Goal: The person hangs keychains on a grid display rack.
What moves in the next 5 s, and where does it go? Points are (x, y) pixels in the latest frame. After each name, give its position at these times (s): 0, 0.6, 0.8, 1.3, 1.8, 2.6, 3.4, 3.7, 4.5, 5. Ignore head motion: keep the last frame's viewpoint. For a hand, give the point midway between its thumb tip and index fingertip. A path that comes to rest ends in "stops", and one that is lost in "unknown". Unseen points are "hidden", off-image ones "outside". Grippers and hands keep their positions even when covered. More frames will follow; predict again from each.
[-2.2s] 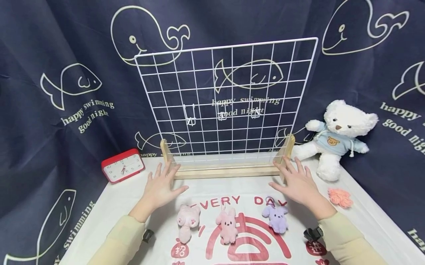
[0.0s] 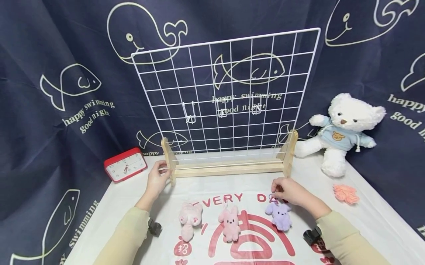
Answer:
purple plush keychain: (280, 216) (280, 216) (281, 216) (280, 216) (281, 217) (280, 215) (277, 205) (274, 201) (267, 182) (265, 177)
right hand: (277, 195) (278, 194) (278, 194) (277, 197) (278, 194) (279, 192) (278, 183) (277, 179) (275, 166) (274, 160)

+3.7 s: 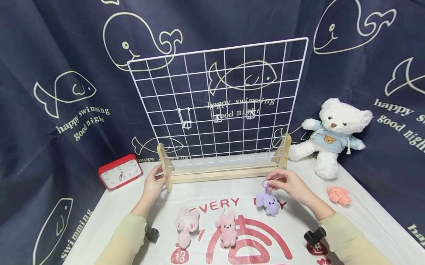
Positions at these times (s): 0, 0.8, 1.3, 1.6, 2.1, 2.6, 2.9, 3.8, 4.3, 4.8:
purple plush keychain: (270, 203) (262, 185) (260, 180) (261, 174) (260, 166) (259, 162) (259, 159) (254, 147) (252, 142) (254, 139)
right hand: (272, 182) (270, 169) (268, 163) (271, 158) (271, 149) (270, 142) (269, 139) (265, 124) (263, 118) (264, 116)

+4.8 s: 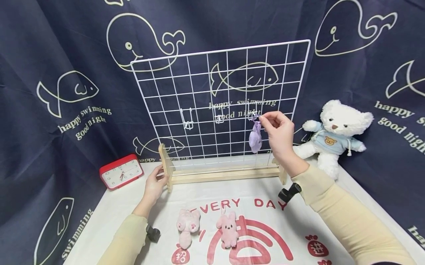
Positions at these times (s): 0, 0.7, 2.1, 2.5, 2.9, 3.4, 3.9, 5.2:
right hand: (265, 117) (263, 116) (264, 119) (262, 126) (256, 136) (250, 148) (241, 164) (227, 201)

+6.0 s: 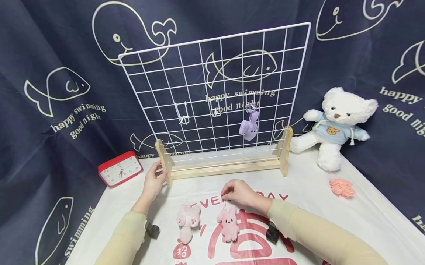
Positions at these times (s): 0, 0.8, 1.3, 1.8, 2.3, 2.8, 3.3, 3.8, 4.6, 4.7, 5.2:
pink plush bunny keychain: (228, 224) (228, 224) (228, 225) (228, 225) (228, 224) (228, 221) (229, 215) (228, 209) (227, 198) (226, 196) (226, 185)
right hand: (226, 197) (226, 198) (226, 197) (225, 196) (226, 195) (225, 190) (225, 185) (225, 180) (225, 173) (225, 172) (224, 164)

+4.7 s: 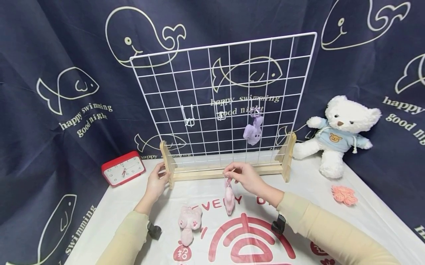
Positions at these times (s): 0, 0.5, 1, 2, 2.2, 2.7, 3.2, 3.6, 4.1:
pink plush bunny keychain: (229, 199) (229, 188) (228, 184) (229, 173) (229, 170) (229, 163) (227, 160) (225, 156) (228, 149)
right hand: (228, 175) (228, 167) (227, 163) (228, 149) (229, 146) (230, 140) (228, 135) (227, 129) (228, 121)

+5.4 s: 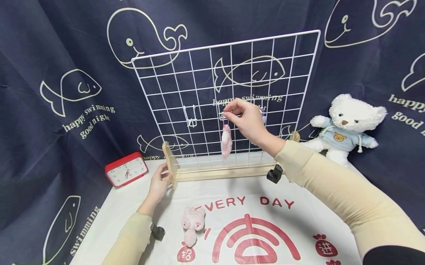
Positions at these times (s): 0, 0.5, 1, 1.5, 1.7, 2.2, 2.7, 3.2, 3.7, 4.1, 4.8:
right hand: (228, 112) (227, 112) (227, 111) (229, 111) (230, 112) (231, 118) (234, 125) (230, 139) (220, 157) (211, 169) (204, 184)

